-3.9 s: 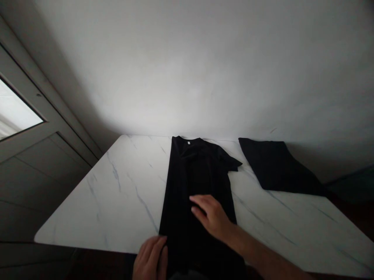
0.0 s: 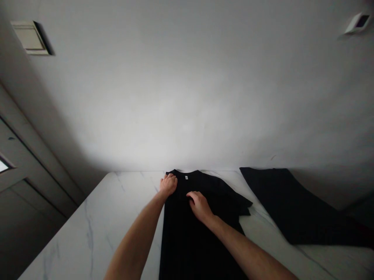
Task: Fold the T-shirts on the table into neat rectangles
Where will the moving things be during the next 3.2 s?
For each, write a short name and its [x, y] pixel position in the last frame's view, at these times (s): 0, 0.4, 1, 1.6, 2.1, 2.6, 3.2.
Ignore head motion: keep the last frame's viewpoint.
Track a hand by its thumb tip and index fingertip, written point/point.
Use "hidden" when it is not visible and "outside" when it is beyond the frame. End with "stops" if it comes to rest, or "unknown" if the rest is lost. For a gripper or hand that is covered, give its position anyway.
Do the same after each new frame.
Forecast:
black T-shirt: [196, 229] [196, 232] [202, 236] [206, 233] [196, 236] [191, 226] [190, 218]
left hand: [176, 178]/[177, 180] [179, 179]/[177, 180] [191, 191]/[188, 181] [202, 202]/[199, 190] unknown
right hand: [193, 201]/[185, 198] [197, 199]/[190, 196] [214, 196]/[209, 189] [230, 179]/[230, 180] [196, 185]/[195, 179] [212, 178]/[213, 184] [203, 171]/[203, 169]

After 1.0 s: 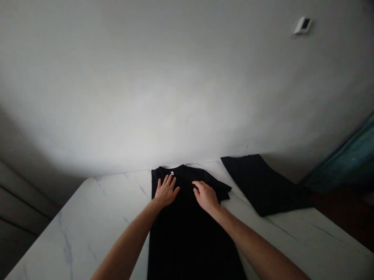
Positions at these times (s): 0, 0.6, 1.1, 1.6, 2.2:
black T-shirt: [190, 226] [193, 223] [182, 228] [179, 219] [178, 212]
left hand: [177, 186]/[174, 177] [188, 195]/[185, 184] unknown
right hand: [198, 187]/[194, 182] [212, 170]/[212, 171] [180, 180]/[179, 174] [196, 171]/[197, 176] [188, 166]/[188, 164]

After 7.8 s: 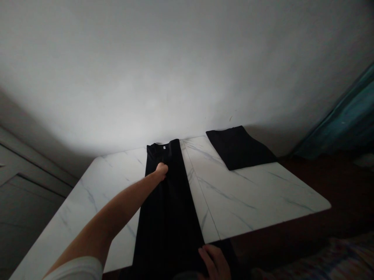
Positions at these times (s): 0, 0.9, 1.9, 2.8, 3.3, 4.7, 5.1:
black T-shirt: [168, 204] [170, 201] [171, 206] [171, 205] [167, 193] [170, 176] [170, 176]
left hand: [172, 164]/[170, 165] [182, 206]/[179, 204] [182, 275]/[179, 276] [145, 277]/[148, 269] unknown
right hand: [204, 265]/[199, 254] [212, 260]/[202, 250] [216, 276]/[205, 271] [202, 258]/[202, 257] [203, 212]/[203, 213] [175, 147]/[176, 147] [175, 147]/[177, 147]

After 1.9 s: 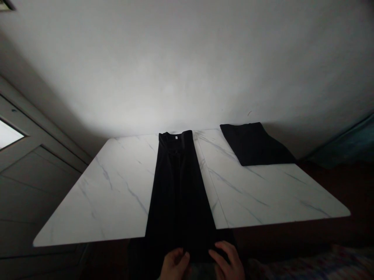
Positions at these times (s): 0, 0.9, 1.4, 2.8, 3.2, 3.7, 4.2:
black T-shirt: [179, 191] [180, 190] [178, 178] [179, 164] stops
left hand: [188, 250]/[183, 251] [156, 246]/[156, 241] unknown
right hand: [220, 256]/[210, 250] [208, 239]/[207, 239] [214, 199]/[213, 200] [186, 136]/[187, 136] [186, 136]/[188, 136] [187, 135]/[188, 136] [192, 132]/[190, 133]

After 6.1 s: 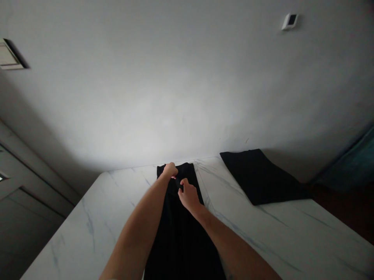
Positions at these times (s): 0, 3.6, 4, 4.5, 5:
black T-shirt: [181, 222] [183, 268] [181, 216] stops
right hand: [182, 189]/[181, 185] outside [189, 177]/[188, 178] [192, 174]/[190, 174] [192, 173]/[192, 171]

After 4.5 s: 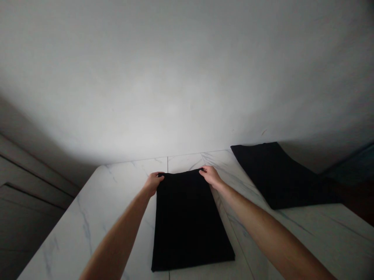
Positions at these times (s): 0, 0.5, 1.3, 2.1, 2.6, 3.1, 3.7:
left hand: [167, 176]/[167, 175] [164, 174]/[162, 169] [173, 184]/[169, 174] [161, 178]/[159, 180] [159, 227]/[156, 228] [160, 255]/[155, 254] [162, 258]/[157, 269]
right hand: [199, 171]/[197, 171] [200, 170]/[199, 167] [188, 182]/[187, 171] [201, 169]/[201, 172] [225, 216]/[227, 224] [228, 242]/[227, 242] [227, 242]/[231, 252]

